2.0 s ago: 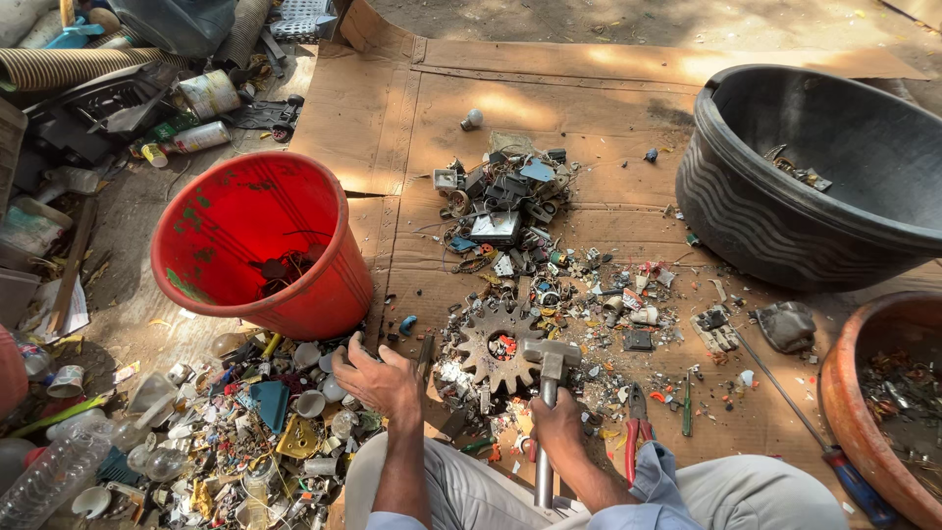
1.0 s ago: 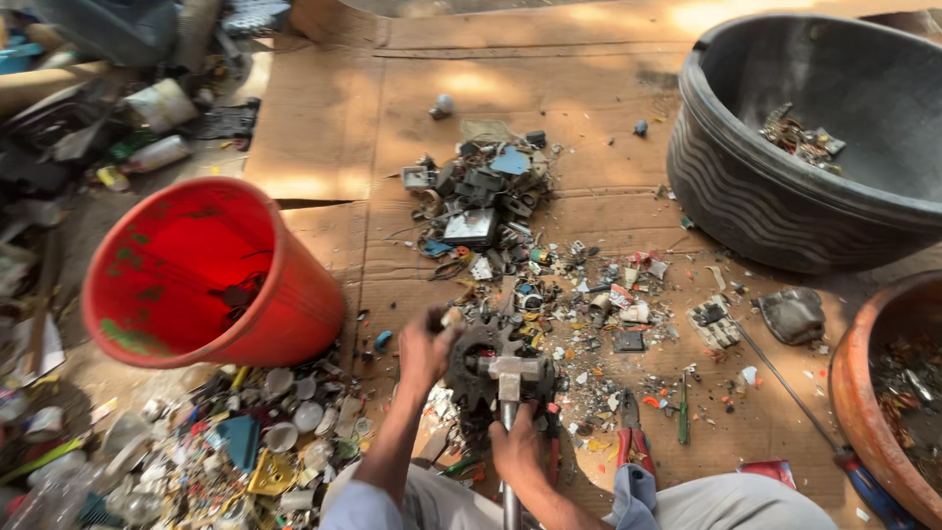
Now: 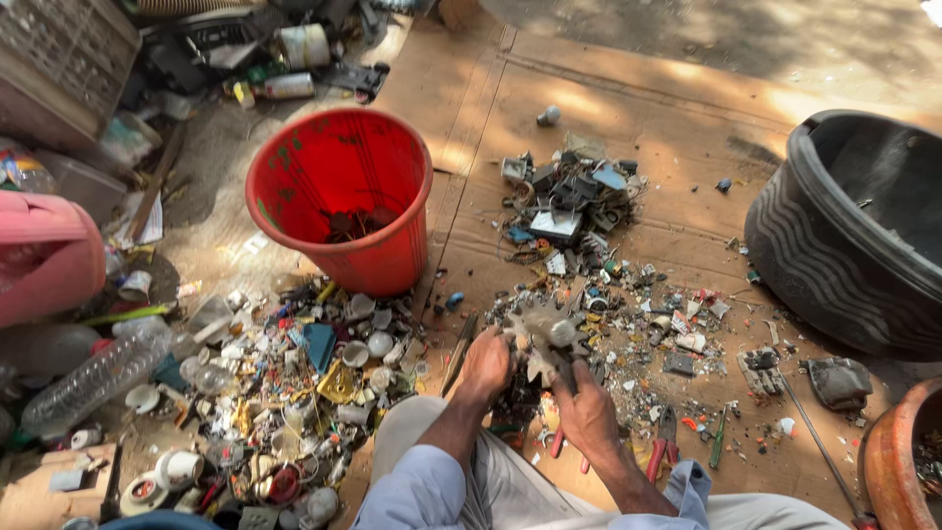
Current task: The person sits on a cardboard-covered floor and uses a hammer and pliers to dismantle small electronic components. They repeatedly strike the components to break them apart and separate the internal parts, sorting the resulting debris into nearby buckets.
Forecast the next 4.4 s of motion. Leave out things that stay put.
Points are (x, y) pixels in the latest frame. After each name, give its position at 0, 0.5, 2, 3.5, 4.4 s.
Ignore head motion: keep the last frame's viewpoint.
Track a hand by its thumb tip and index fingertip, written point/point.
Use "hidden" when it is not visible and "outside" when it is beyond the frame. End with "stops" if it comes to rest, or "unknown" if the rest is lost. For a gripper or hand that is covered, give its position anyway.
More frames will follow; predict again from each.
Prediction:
steel hammer: (567, 371) (562, 366) (572, 386) (577, 410) (577, 410)
small electrical component: (508, 337) (511, 335) (495, 334) (548, 383) (491, 368)
left hand: (514, 352)/(511, 338) (521, 351)/(512, 336) (499, 352)/(488, 335) (540, 379)/(545, 370) (487, 362)/(492, 357)
right hand: (553, 376)/(565, 372) (558, 380)/(569, 362) (556, 374)/(557, 379) (549, 397)/(550, 386) (556, 389)/(558, 379)

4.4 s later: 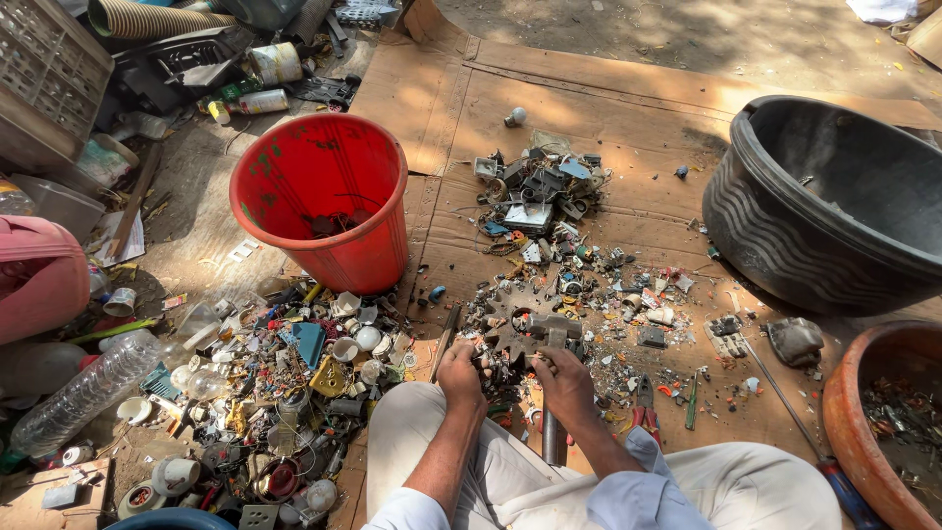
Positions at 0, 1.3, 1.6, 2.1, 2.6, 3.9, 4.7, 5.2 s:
steel hammer: (555, 377) (600, 350) (585, 353) (589, 345) (608, 350) (577, 381) (608, 387) (608, 387)
small electrical component: (475, 347) (529, 334) (533, 337) (528, 332) (534, 330) (541, 355) (549, 362) (548, 358)
left hand: (472, 342)/(476, 338) (536, 345)/(534, 325) (537, 344)/(532, 330) (536, 348)/(531, 329) (536, 348)/(531, 338) (544, 354)/(545, 345) (545, 360)/(551, 359) (545, 358)/(549, 357)
right hand: (536, 362)/(538, 353) (588, 355)/(597, 348) (575, 359)/(586, 345) (581, 352)/(589, 334) (586, 345)/(587, 329) (571, 372)/(577, 375) (559, 368)/(555, 356) (555, 368)/(556, 356)

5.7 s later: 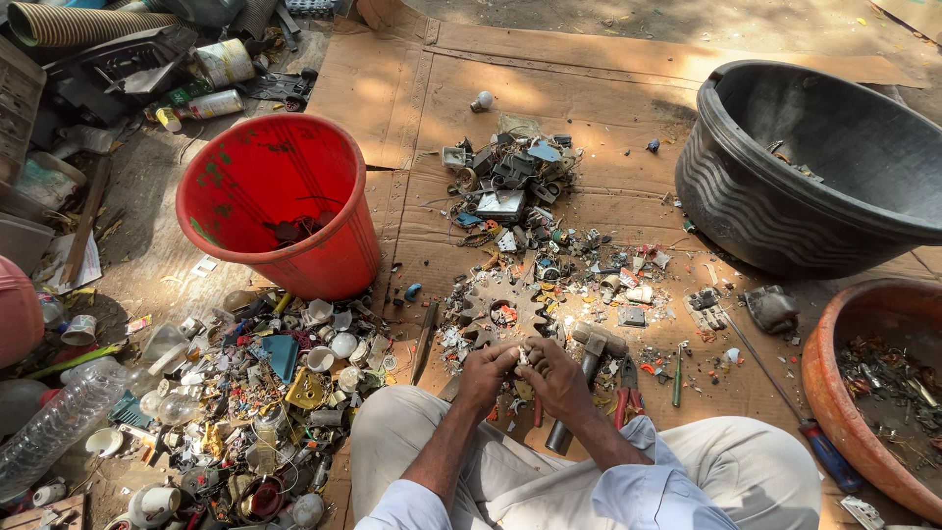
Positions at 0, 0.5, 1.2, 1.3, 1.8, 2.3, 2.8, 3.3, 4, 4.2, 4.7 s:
steel hammer: (583, 377) (583, 377) (580, 378) (583, 372) (549, 356) (547, 348) (559, 360) (540, 354) (561, 363) (570, 353) (583, 366)
small electrical component: (523, 355) (522, 352) (511, 319) (509, 319) (506, 317) (505, 315) (507, 321) (501, 331) (503, 342) (479, 345) (488, 357)
left hand: (514, 351)/(522, 346) (519, 353)/(525, 346) (509, 341)/(503, 309) (509, 343)/(500, 306) (505, 344)/(486, 300) (502, 340)/(489, 314) (509, 342)/(507, 321) (506, 345)/(505, 339) (513, 347)/(503, 342) (496, 351)/(485, 349) (480, 353)/(496, 341)
right hand: (520, 370)/(527, 345) (525, 368)/(528, 352) (569, 383)/(593, 369) (572, 372)/(595, 373) (544, 378)/(559, 341) (539, 367)/(551, 338) (547, 370)/(546, 356) (543, 381)/(550, 351) (545, 362)/(549, 357) (559, 352)/(558, 353) (550, 392)/(558, 389)

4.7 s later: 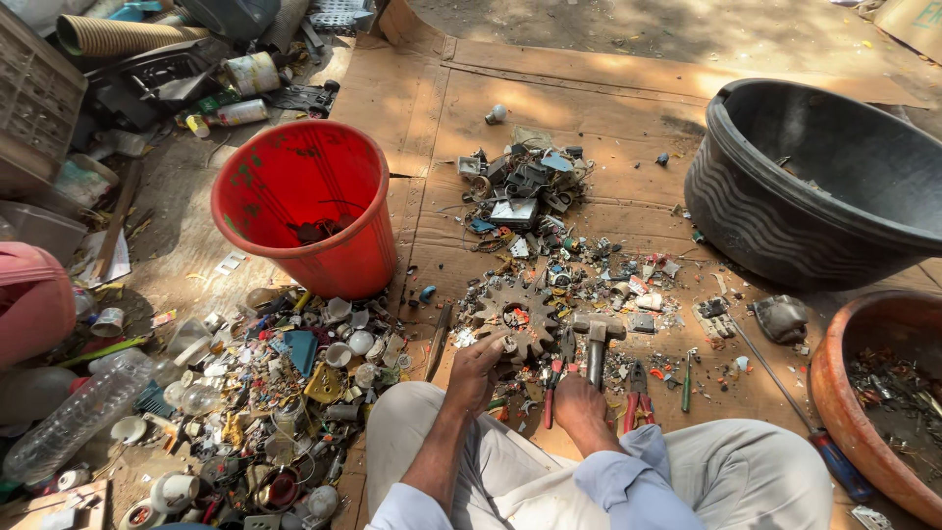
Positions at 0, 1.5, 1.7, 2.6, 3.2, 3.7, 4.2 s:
small electrical component: (506, 346) (506, 332) (510, 334) (508, 333) (505, 332) (510, 333) (529, 341)
right hand: (564, 387)/(571, 384) (559, 418)/(534, 393) (560, 416)/(537, 394) (577, 418)/(538, 394) (563, 422)/(532, 397) (552, 411)/(546, 388) (549, 387)/(555, 382)

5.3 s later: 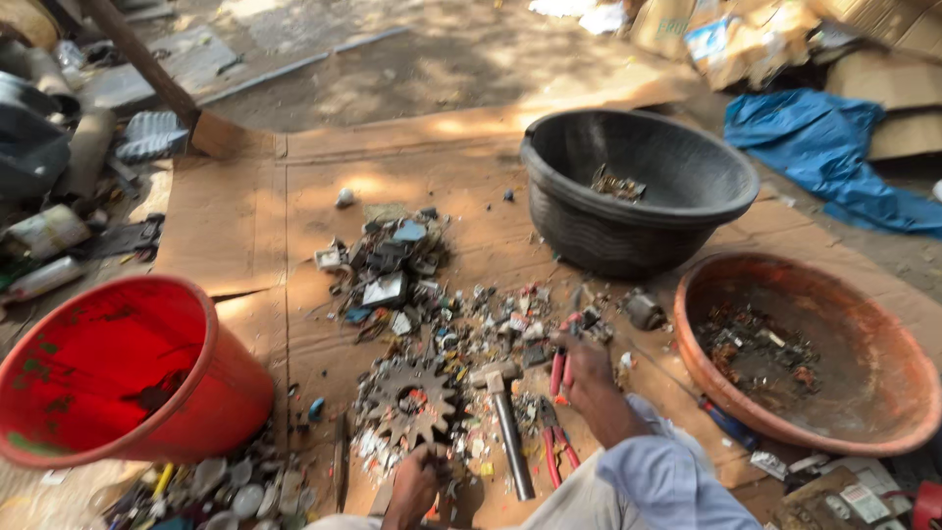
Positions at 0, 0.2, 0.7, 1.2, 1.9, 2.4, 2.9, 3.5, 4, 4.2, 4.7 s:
steel hammer: (506, 423) (506, 423) (506, 423) (500, 422) (420, 428) (417, 420) (423, 411) (427, 431) (431, 419) (453, 429) (461, 451)
pliers with red and black handles: (562, 365) (508, 423) (467, 450) (457, 494) stops
small electrical component: hidden hidden (375, 429) (378, 418) (379, 423) (377, 421) (379, 418) (381, 422) (373, 420) (381, 414) (404, 443)
left hand: (437, 454)/(446, 451) (402, 447)/(407, 439) (377, 431)/(375, 420) (380, 426)/(379, 415) (383, 422)/(380, 420) (376, 419)/(378, 417) (381, 429)/(381, 417) (381, 423)/(381, 419) (378, 425)/(379, 418) (376, 425)/(377, 418) (391, 454)/(388, 439)
right hand: (560, 333)/(562, 331) (499, 420)/(497, 420) (472, 477)/(481, 469) (494, 431)/(509, 408) (418, 442)/(423, 409) (417, 441)/(424, 409) (421, 437)/(426, 411) (418, 449)/(424, 413) (428, 439)/(432, 414) (432, 436)/(440, 440) (424, 439)/(425, 441)

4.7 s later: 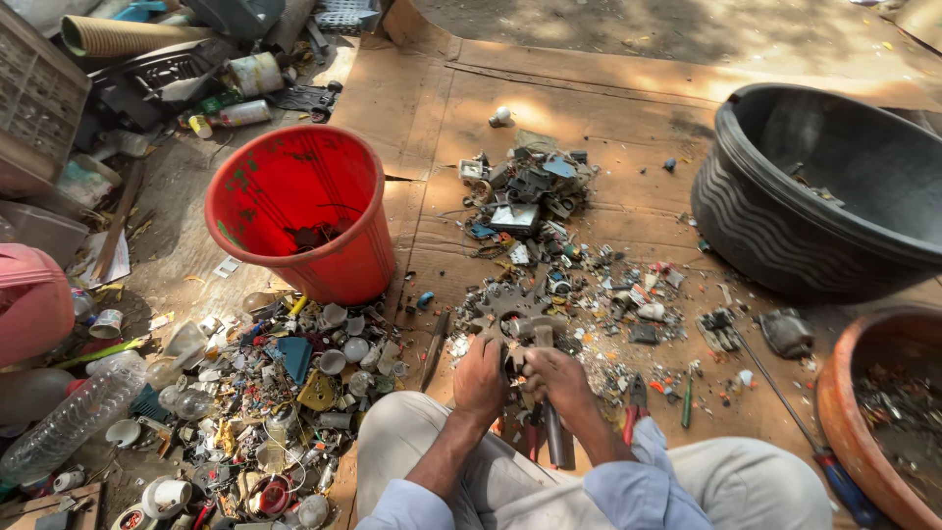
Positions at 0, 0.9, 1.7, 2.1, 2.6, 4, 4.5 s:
small electrical component: (511, 353) (540, 422) (533, 411) (532, 401) hidden (542, 395) (533, 396)
left hand: (497, 358)/(499, 344) (536, 421)/(543, 432) (528, 411)/(535, 416) (526, 407)/(530, 415) (490, 317)/(486, 316) (536, 380)/(544, 392) (526, 378)/(536, 386)
right hand: (531, 357)/(528, 360) (551, 432)/(542, 416) (538, 413)/(534, 404) (540, 409)/(535, 394) (573, 385)/(565, 387) (547, 388)/(541, 385) (548, 388)/(539, 382)

